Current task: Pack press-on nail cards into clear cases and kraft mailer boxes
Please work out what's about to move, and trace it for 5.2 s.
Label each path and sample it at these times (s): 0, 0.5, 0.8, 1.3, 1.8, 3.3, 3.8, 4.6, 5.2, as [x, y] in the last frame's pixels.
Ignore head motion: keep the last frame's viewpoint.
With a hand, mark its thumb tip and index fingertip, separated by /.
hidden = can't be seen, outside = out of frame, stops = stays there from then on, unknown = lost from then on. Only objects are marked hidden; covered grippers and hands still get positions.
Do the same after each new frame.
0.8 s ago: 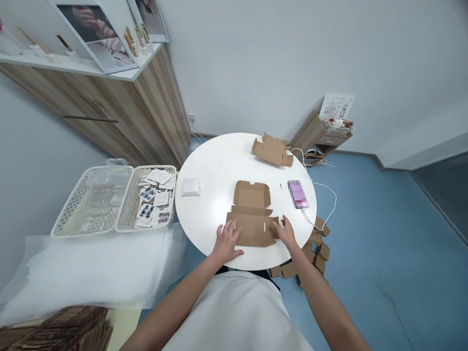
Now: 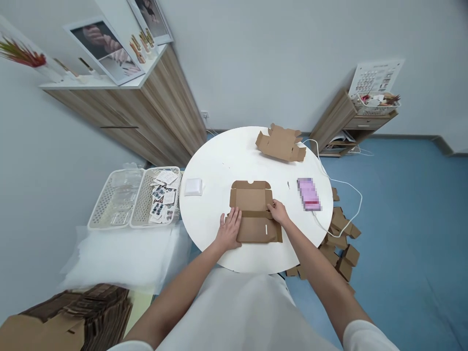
kraft cardboard mailer box: [254, 215] [252, 222] [250, 222] [245, 224] [246, 227] [240, 232] [245, 227] [246, 225] [255, 221]
left hand: [241, 244]/[242, 214] [238, 244]/[244, 218] [239, 249]/[241, 220] [217, 236]/[218, 226] [223, 238]/[226, 228] [228, 261]/[227, 224] [231, 256]/[229, 222] [233, 248]/[228, 225] [238, 239]/[239, 230]
right hand: [269, 206]/[269, 208] [267, 220]/[272, 209] [254, 252]/[257, 222] [252, 254]/[254, 224] [253, 256]/[252, 226] [245, 263]/[246, 229] [269, 249]/[273, 234] [263, 243]/[265, 237] [269, 235]/[273, 232]

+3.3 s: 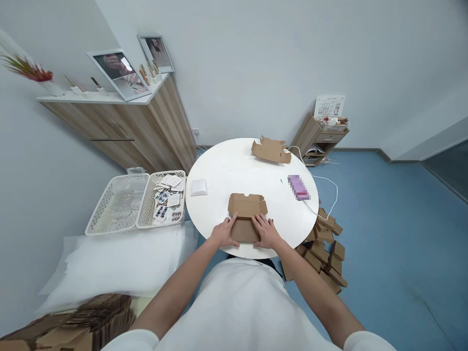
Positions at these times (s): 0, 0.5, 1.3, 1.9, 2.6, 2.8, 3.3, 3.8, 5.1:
kraft cardboard mailer box: [246, 220] [249, 217] [250, 215] [257, 211] [262, 203] stops
white foam-wrapped packet: [199, 187] [199, 187] [199, 187] [199, 187] [199, 187] [199, 187] [198, 187] [212, 194] [263, 215]
left hand: [239, 245]/[235, 214] [241, 242]/[236, 213] [242, 234]/[234, 216] [245, 228]/[244, 221] [244, 217]/[238, 213] [216, 205]/[204, 203] [196, 190]/[192, 188] [205, 201]/[202, 197] [240, 199]/[240, 204]
right hand: [254, 247]/[252, 217] [273, 231]/[274, 220] [267, 229]/[268, 224] [271, 219]/[274, 219] [281, 211]/[283, 208] [266, 198]/[267, 194] [204, 187]/[208, 186] [218, 196]/[220, 193] [278, 191]/[274, 194]

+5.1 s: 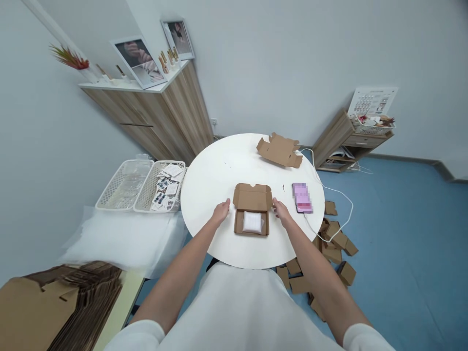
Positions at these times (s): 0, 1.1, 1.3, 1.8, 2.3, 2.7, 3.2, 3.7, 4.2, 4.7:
kraft cardboard mailer box: [252, 211] [250, 217] [250, 219] [250, 220] [251, 217] [252, 218] [252, 219] [251, 218] [248, 230] [246, 229]
left hand: [229, 201]/[231, 205] [233, 212]/[235, 213] [237, 221]/[231, 214] [235, 231]/[236, 219] [237, 216]/[237, 214] [236, 218]/[237, 208] [237, 216]/[236, 210] [237, 218]/[237, 213] [231, 240]/[230, 232] [232, 234]/[231, 223]
right hand: [273, 200]/[271, 201] [276, 220]/[267, 214] [268, 220]/[268, 218] [269, 239]/[266, 221] [270, 211]/[269, 221] [269, 211]/[264, 215] [269, 218]/[267, 210] [268, 219]/[267, 212] [260, 246]/[262, 239] [260, 238]/[266, 230]

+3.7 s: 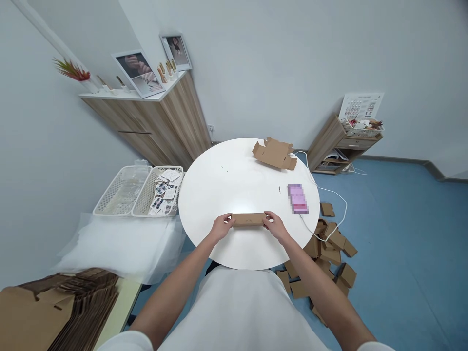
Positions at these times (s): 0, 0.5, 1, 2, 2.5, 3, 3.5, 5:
kraft cardboard mailer box: [248, 219] [245, 232] [249, 233] [274, 244] [340, 266] [357, 295] stops
left hand: [234, 220]/[234, 216] [229, 242]/[228, 235] [230, 236]/[228, 226] [267, 249]/[265, 235] [356, 274]/[350, 252] [327, 266]/[324, 254] [276, 249]/[273, 240] [162, 203]/[159, 198]
right hand: [265, 220]/[264, 213] [258, 247]/[259, 241] [258, 239]/[263, 231] [297, 264]/[302, 256] [383, 299]/[391, 298] [354, 288]/[355, 282] [308, 253]/[305, 248] [167, 199]/[167, 193]

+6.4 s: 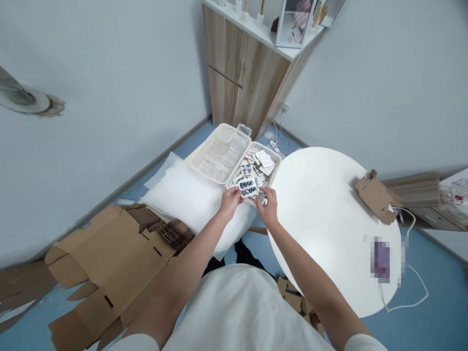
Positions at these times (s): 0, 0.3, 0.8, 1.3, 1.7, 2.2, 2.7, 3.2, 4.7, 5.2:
card of dark blue press-on nails: [248, 187] [253, 202] [298, 232] [345, 265] [343, 259] [295, 218] [282, 210] [283, 205] stops
left hand: [244, 190]/[244, 190] [248, 204]/[249, 202] [291, 245]/[290, 217] [339, 273]/[342, 250] [338, 268]/[341, 247] [287, 223]/[293, 209] [273, 219]/[276, 204] [275, 215]/[277, 200] [268, 247]/[262, 235] [226, 201]/[222, 192]
right hand: [259, 197]/[259, 188] [263, 203]/[263, 195] [311, 242]/[311, 229] [351, 283]/[358, 261] [348, 275]/[354, 255] [298, 230]/[302, 215] [285, 222]/[291, 211] [287, 215]/[292, 207] [295, 243]/[294, 232] [253, 204]/[250, 196]

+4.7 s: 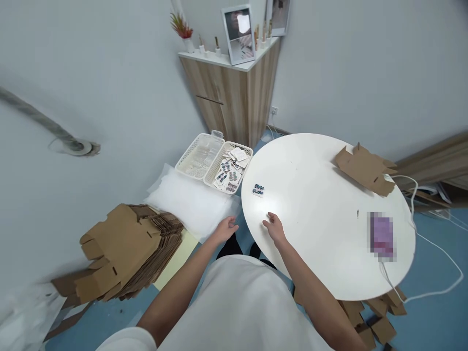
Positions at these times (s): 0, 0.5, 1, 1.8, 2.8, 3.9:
clear plastic case: hidden hidden [200, 175] [199, 165] [296, 248] [324, 259]
left hand: [238, 227]/[236, 219] [198, 191]/[196, 185] [194, 177]/[198, 172] [195, 166]/[197, 164] [295, 245]/[291, 235] [316, 274]/[323, 241]
right hand: [265, 222]/[268, 213] [219, 190]/[218, 185] [205, 174]/[204, 173] [202, 166]/[202, 163] [306, 252]/[306, 240] [328, 279]/[333, 261]

